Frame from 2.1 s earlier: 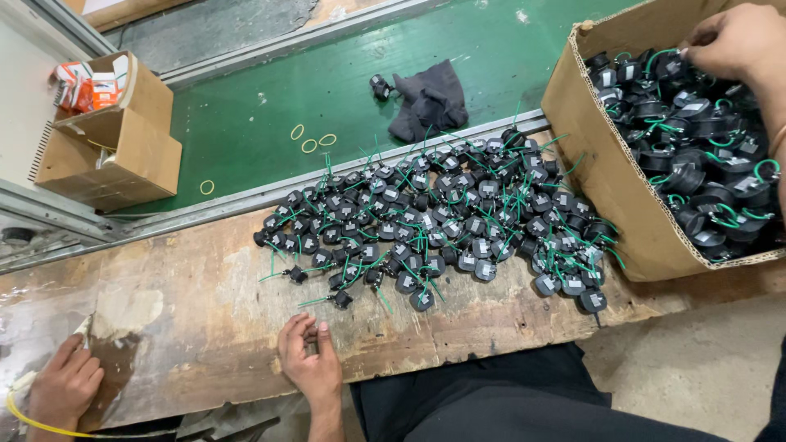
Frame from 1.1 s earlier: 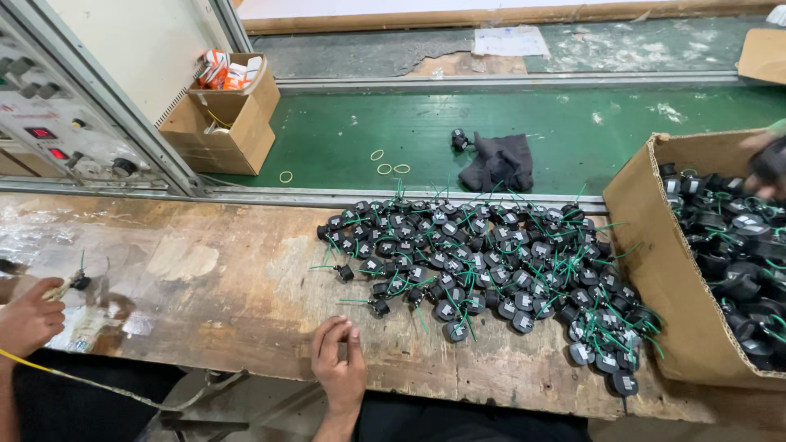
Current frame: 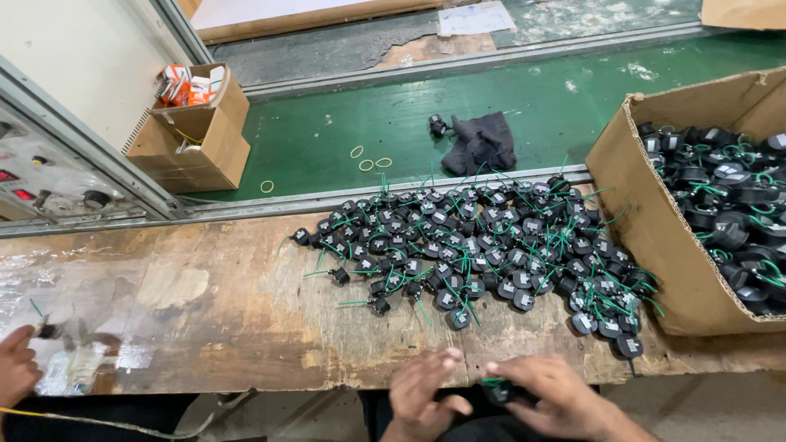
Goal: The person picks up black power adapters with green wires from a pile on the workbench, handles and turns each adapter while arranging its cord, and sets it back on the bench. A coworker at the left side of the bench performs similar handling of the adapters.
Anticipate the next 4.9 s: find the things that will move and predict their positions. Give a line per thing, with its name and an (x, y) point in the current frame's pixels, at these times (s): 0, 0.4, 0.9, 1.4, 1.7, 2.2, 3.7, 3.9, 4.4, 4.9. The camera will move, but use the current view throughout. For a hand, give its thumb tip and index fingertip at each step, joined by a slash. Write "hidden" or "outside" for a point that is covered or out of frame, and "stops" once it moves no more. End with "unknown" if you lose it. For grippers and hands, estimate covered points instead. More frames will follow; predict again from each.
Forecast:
black adapter with green wire: (379, 304) (379, 304) (385, 305) (386, 312) (388, 318) (388, 331) (458, 362) (462, 346) (458, 354) (457, 363)
left hand: (460, 392)/(442, 358) (365, 317)/(339, 297) (378, 312)/(373, 302) (387, 309)/(361, 284) (392, 313)/(384, 298) (395, 320)/(376, 289) (397, 311)/(404, 303) (372, 315)/(376, 310) (452, 354)/(447, 344) (402, 316)/(390, 296)
right hand: (511, 398)/(499, 357) (616, 251)/(659, 211) (437, 364)/(425, 343) (440, 362)/(429, 347) (445, 365)/(434, 346) (449, 364)/(439, 344) (449, 376)/(439, 351) (447, 361)/(442, 326) (447, 368)/(439, 342) (447, 377)/(441, 354)

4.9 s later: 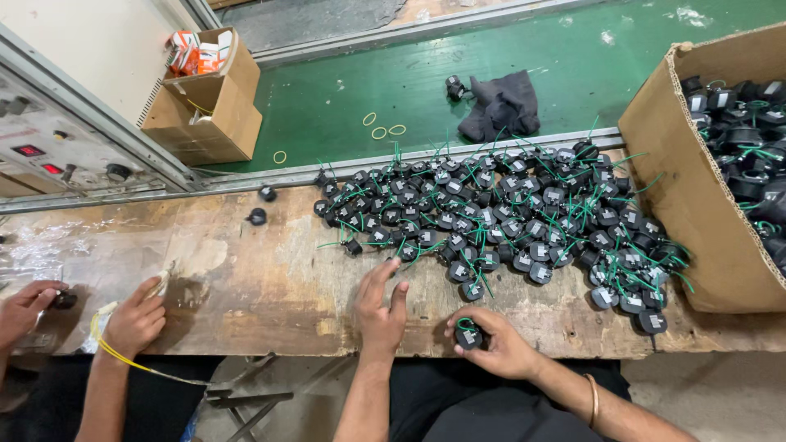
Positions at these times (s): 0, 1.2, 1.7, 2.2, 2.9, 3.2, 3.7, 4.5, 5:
black adapter with green wire: (468, 335) (473, 338) (489, 316) (499, 320) (497, 329) (488, 338) (517, 302) (508, 313) (501, 320)
black adapter with green wire: hidden (452, 336) (472, 321) (479, 322) (479, 324) (471, 331) (493, 301) (476, 295) (477, 305)
black adapter with green wire: hidden hidden hidden hidden (465, 329) (458, 335) (487, 322) (473, 317) (475, 326)
black adapter with green wire: (409, 252) (409, 252) (409, 252) (409, 252) (409, 252) (409, 252) (408, 255) (481, 338) (470, 341)
left hand: (412, 288)/(400, 269) (446, 323)/(434, 319) (397, 252)/(396, 238) (370, 261)/(370, 249) (452, 307)/(453, 302) (459, 323)/(444, 322) (421, 278)/(408, 259) (460, 304)/(461, 294) (466, 320)/(447, 318)
right hand: (457, 349)/(452, 327) (456, 350)/(453, 321) (482, 331)/(477, 310) (480, 336)/(475, 314) (470, 340)/(460, 317) (459, 347)/(456, 319) (509, 304)/(484, 287) (487, 321)/(476, 283) (482, 334)/(468, 293)

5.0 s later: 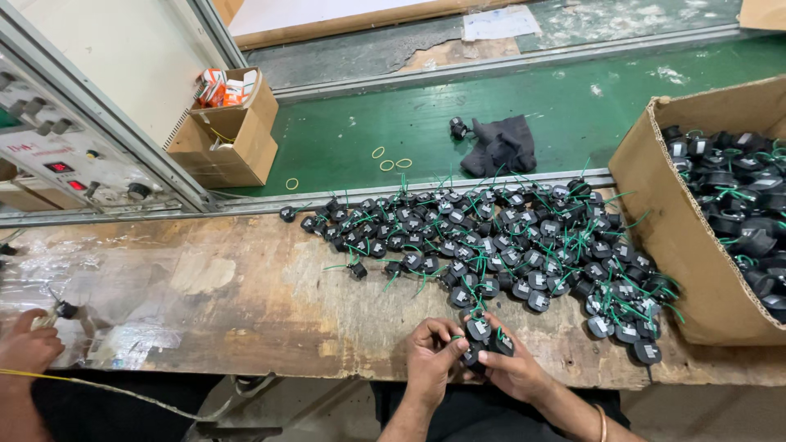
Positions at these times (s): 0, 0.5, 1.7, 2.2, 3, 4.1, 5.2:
black adapter with green wire: (501, 344) (507, 339) (520, 336) (519, 333) (514, 340) (507, 345) hidden
black adapter with green wire: (478, 328) (489, 324) (505, 321) (503, 320) (500, 324) (491, 330) hidden
black adapter with green wire: (475, 349) (481, 357) (491, 350) (491, 348) (481, 332) (468, 338) hidden
black adapter with green wire: (472, 359) (471, 344) (489, 334) (488, 332) (481, 338) (473, 349) hidden
black adapter with green wire: (393, 269) (393, 269) (394, 289) (383, 296) (479, 350) (473, 362) outside
left hand: (467, 342)/(449, 340) (384, 283)/(372, 270) (395, 291)/(402, 275) (382, 297)/(380, 287) (477, 344)/(464, 338) (408, 299)/(397, 287) (410, 299)/(403, 287)
right hand: (482, 356)/(469, 317) (486, 350)/(474, 312) (501, 338)/(487, 307) (500, 336)/(487, 305) (489, 352)/(487, 313) (485, 362)/(475, 316) (784, 114)/outside

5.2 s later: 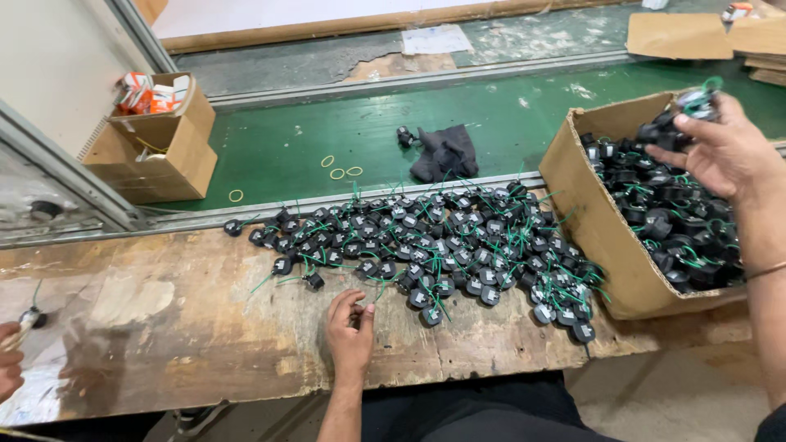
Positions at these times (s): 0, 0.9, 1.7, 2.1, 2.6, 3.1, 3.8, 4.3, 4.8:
black adapter with green wire: (366, 269) (366, 269) (366, 269) (366, 269) (366, 269) (366, 269) (366, 269) (346, 287) (447, 338)
left hand: (371, 305)/(364, 293) (371, 304)/(364, 292) (488, 421)/(491, 415) outside/(490, 419) (533, 424)/(526, 372) (542, 441)/(538, 386) (382, 293)/(379, 271) (352, 270)/(350, 263) (443, 322)/(436, 297)
right hand: (670, 123)/(675, 94) (536, 406)/(487, 364) outside/(481, 379) outside/(492, 410) (522, 330)/(463, 316) (496, 411)/(440, 396) (441, 352)/(429, 342) (442, 356)/(433, 350) (441, 354)/(436, 309)

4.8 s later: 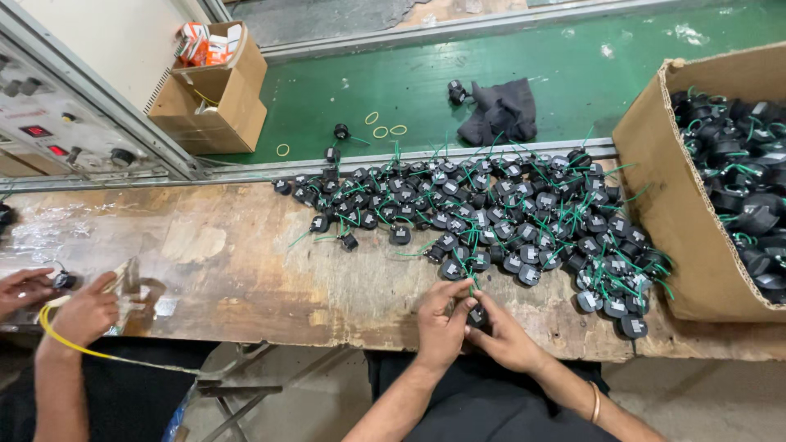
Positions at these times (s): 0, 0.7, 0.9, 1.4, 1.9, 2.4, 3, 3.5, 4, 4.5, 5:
black adapter with green wire: (475, 314) (463, 334) (470, 335) (468, 334) (475, 324) (470, 328) hidden hidden hidden hidden hidden
black adapter with green wire: (436, 253) (436, 253) (436, 253) (436, 253) (419, 256) (468, 313) (473, 319) (482, 315) (487, 315) hidden hidden
black adapter with green wire: (400, 235) (400, 235) (400, 235) (400, 235) (400, 235) (400, 235) (400, 235) (400, 235) (369, 277) (453, 338) (455, 335)
left hand: (470, 299)/(465, 273) (466, 326)/(453, 320) (468, 325)/(450, 322) (411, 242)/(404, 232) (407, 251)/(406, 246) (454, 297)/(457, 288) (456, 320)/(460, 315) (411, 265)/(409, 263) (406, 269)/(396, 258) (464, 301)/(455, 276) (462, 338)/(463, 327)
right hand: (464, 331)/(465, 284) (458, 343)/(460, 328) (461, 344)/(459, 322) (465, 340)/(453, 319) (464, 328)/(461, 305) (459, 329)/(455, 292) (464, 337)/(458, 318) (469, 335)/(466, 291) (470, 324)/(462, 302) (461, 347)/(460, 326) (461, 346)/(466, 327)

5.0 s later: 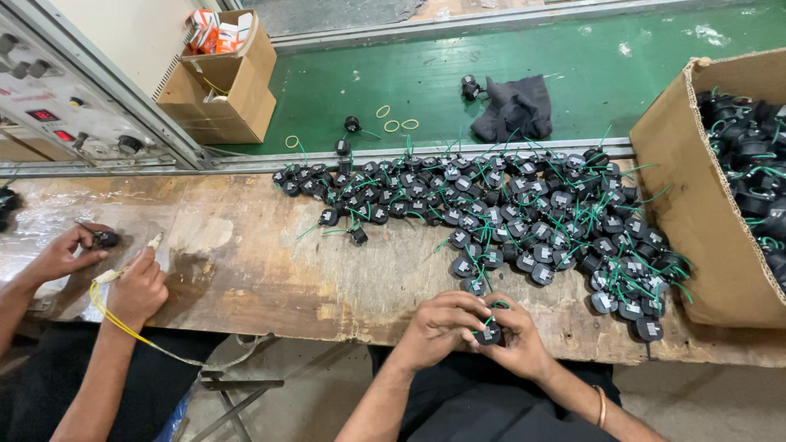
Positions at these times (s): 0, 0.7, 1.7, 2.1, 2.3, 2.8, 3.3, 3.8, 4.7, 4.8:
black adapter with green wire: (488, 333) (508, 331) (499, 331) (527, 317) (536, 313) (537, 307) (538, 305) (534, 304) (602, 341) (692, 346)
black adapter with green wire: (398, 209) (402, 207) (478, 309) (508, 301) (500, 306) (509, 299) (520, 292) (523, 290) (593, 321) (679, 320)
black adapter with green wire: (352, 124) (352, 124) (352, 124) (352, 124) (352, 124) (352, 124) (354, 121) (378, 172) hidden hidden
left hand: (477, 336)/(478, 325) (413, 229)/(415, 214) (487, 311)/(476, 306) (501, 301)/(502, 289) (499, 300)/(507, 285) (519, 291)/(525, 272) (397, 130)/(377, 97) (399, 169)/(407, 153) (434, 290)/(437, 277) (433, 285)/(435, 272)
right hand: (474, 344)/(478, 326) (475, 337)/(494, 328) (480, 328)/(483, 299) (494, 316)/(500, 295) (501, 312)/(502, 293) (505, 312)/(507, 291) (525, 309)/(504, 289) (522, 310)/(500, 290) (568, 345)/(561, 315) (641, 341)/(644, 310)

